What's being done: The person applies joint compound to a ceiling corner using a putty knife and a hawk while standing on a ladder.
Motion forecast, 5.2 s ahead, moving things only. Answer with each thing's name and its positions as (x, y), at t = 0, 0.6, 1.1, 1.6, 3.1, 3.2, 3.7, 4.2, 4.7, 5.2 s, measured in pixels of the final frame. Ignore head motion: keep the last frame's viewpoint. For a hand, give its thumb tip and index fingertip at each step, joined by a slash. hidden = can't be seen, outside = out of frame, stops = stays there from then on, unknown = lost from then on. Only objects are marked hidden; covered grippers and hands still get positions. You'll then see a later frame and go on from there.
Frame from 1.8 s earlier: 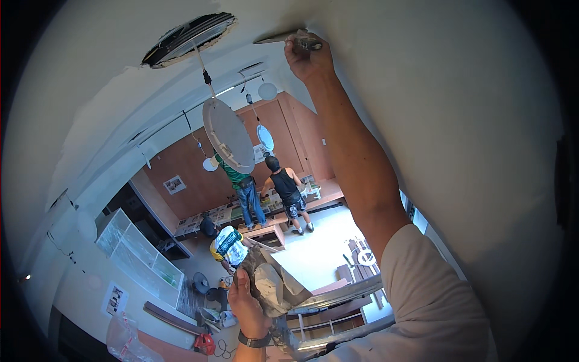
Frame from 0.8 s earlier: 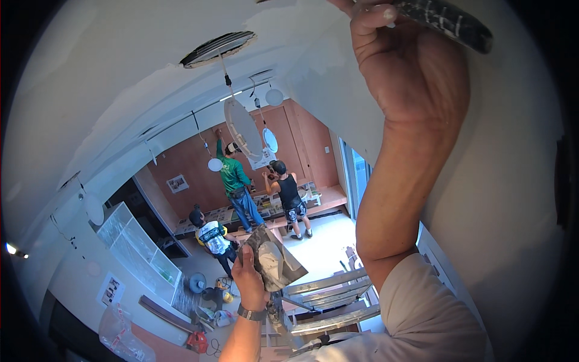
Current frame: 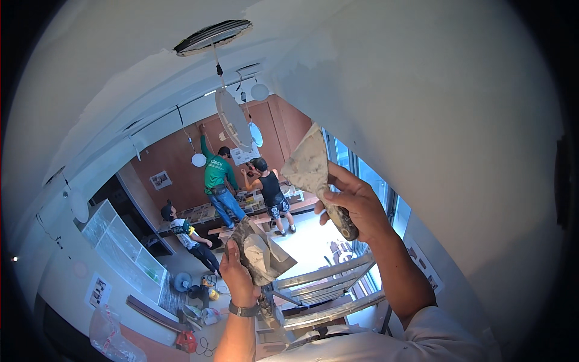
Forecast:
putty knife with black handle: (315, 176) (327, 225) (307, 225) (296, 225) (305, 222) (308, 219) (298, 234) (304, 243) (306, 282) (308, 231)
metal hawk with joint compound: (260, 254) (262, 254) (261, 236) (256, 226) (255, 252) (252, 252) (247, 248) (239, 245) (256, 250) (253, 261)
left hand: (229, 243)/(240, 238) (232, 243)/(246, 233) (242, 212)/(248, 215) (240, 209)/(249, 210) (226, 243)/(238, 235) (223, 243)/(235, 236) (219, 236)/(231, 233) (211, 238)/(219, 232) (229, 231)/(248, 222) (224, 240)/(242, 228)
right hand: (327, 194)/(319, 164) (345, 245)/(331, 220) (337, 236)/(311, 241) (326, 235)/(301, 238) (336, 230)/(308, 236) (338, 228)/(313, 233) (330, 236)/(308, 246) (333, 243)/(312, 250) (323, 273)/(307, 277) (328, 234)/(316, 230)

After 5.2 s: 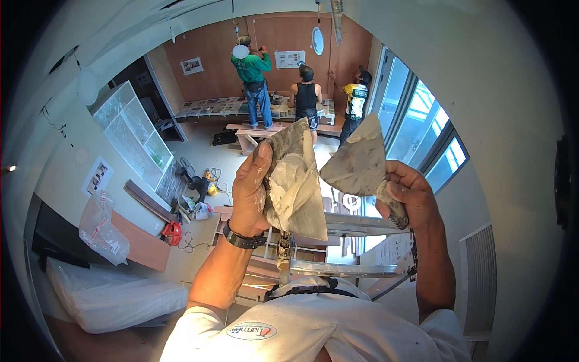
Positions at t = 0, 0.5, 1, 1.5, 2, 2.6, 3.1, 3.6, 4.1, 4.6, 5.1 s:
putty knife with black handle: (366, 170) (383, 78) (377, 2) outside outside outside outside outside outside outside outside
metal hawk with joint compound: (293, 184) (282, 196) (286, 197) (273, 210) (272, 216) (279, 209) (277, 213) (282, 209) (279, 207) (277, 215) (279, 214)
left hand: (264, 145)/(291, 135) (250, 167)/(267, 166) (256, 171)/(266, 174) (242, 189)/(248, 189) (248, 202)/(249, 197) (254, 190)/(269, 198) (252, 194)/(259, 193) (254, 186)/(263, 185) (248, 184)/(257, 184) (249, 198)/(262, 198) (252, 192)/(260, 191)
right hand: (388, 185)/(374, 172) (392, 91)/(383, 72) (384, 9)/outside outside outside outside outside unknown

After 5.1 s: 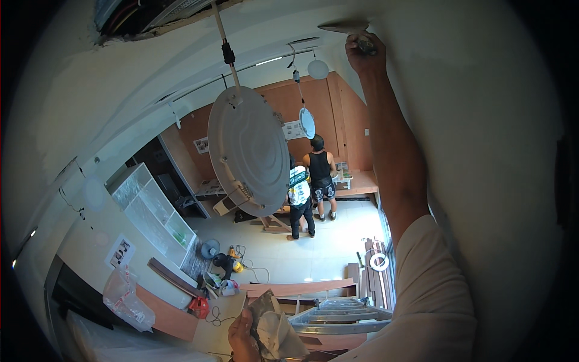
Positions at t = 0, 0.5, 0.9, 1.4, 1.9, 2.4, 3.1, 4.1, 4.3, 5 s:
putty knife with black handle: (353, 31) (393, 7) (477, 20) (369, 193) (377, 262) (381, 275) (333, 307) (348, 298) (363, 277) (356, 63)
metal hawk with joint compound: (273, 329) (277, 318) (280, 318) (283, 314) (288, 313) (285, 316) (272, 302) (243, 296) (279, 327) (285, 336)
left hand: (245, 315)/(256, 309) (247, 303)/(258, 299) (247, 301)/(265, 298) (250, 297)/(267, 291) (252, 299)/(270, 294) (251, 300)/(270, 293) (243, 282)/(259, 277) (207, 288)/(221, 279) (246, 310)/(263, 308) (256, 323)/(269, 320)
right hand: (368, 32)/(364, 32) (423, 5)/(422, 6) unknown

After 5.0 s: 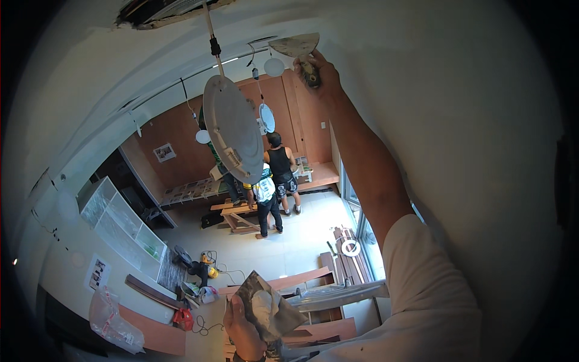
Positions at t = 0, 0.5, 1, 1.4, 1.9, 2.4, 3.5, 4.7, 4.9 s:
putty knife with black handle: (300, 52) (304, 37) (307, 30) (328, 21) outside (507, 56) (354, 274) (376, 251) (375, 250)
metal hawk with joint compound: (265, 309) (262, 315) (263, 311) (264, 303) (267, 296) (268, 295) (269, 301) (281, 287) (277, 285)
left hand: (234, 298)/(247, 295) (237, 314)/(237, 309) (236, 304)/(247, 294) (231, 293)/(244, 291) (235, 286)/(250, 283) (232, 285)/(247, 280) (228, 294)/(247, 279) (250, 278)/(265, 266) (250, 279)/(262, 264)
right hand: (309, 57)/(304, 46) (312, 40)/(305, 32) (318, 33)/(316, 28) (346, 22)/(342, 21) outside unknown

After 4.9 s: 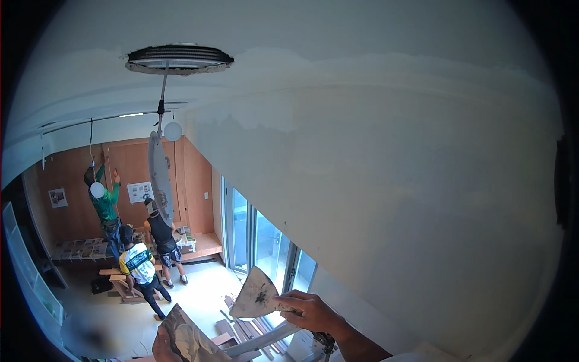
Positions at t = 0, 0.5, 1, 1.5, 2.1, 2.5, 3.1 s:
putty knife with black handle: (266, 299) (266, 292) (262, 286) (259, 286) (215, 215) (201, 136) (208, 105)
metal hawk with joint compound: (188, 338) (183, 336) (177, 333) (174, 331) (175, 333) (176, 341) outside
left hand: (162, 333)/(169, 321) (151, 321)/(164, 314) (145, 317)/(160, 312) (144, 317)/(156, 311) (143, 319)/(157, 314) (143, 328)/(149, 322) (145, 352)/(144, 345)
right hand: (283, 314)/(275, 298) (281, 312)/(272, 290) (280, 310)/(271, 290) (280, 308)/(271, 287) (221, 235)/(214, 222) (204, 143)/(202, 140) (212, 108)/(211, 108)

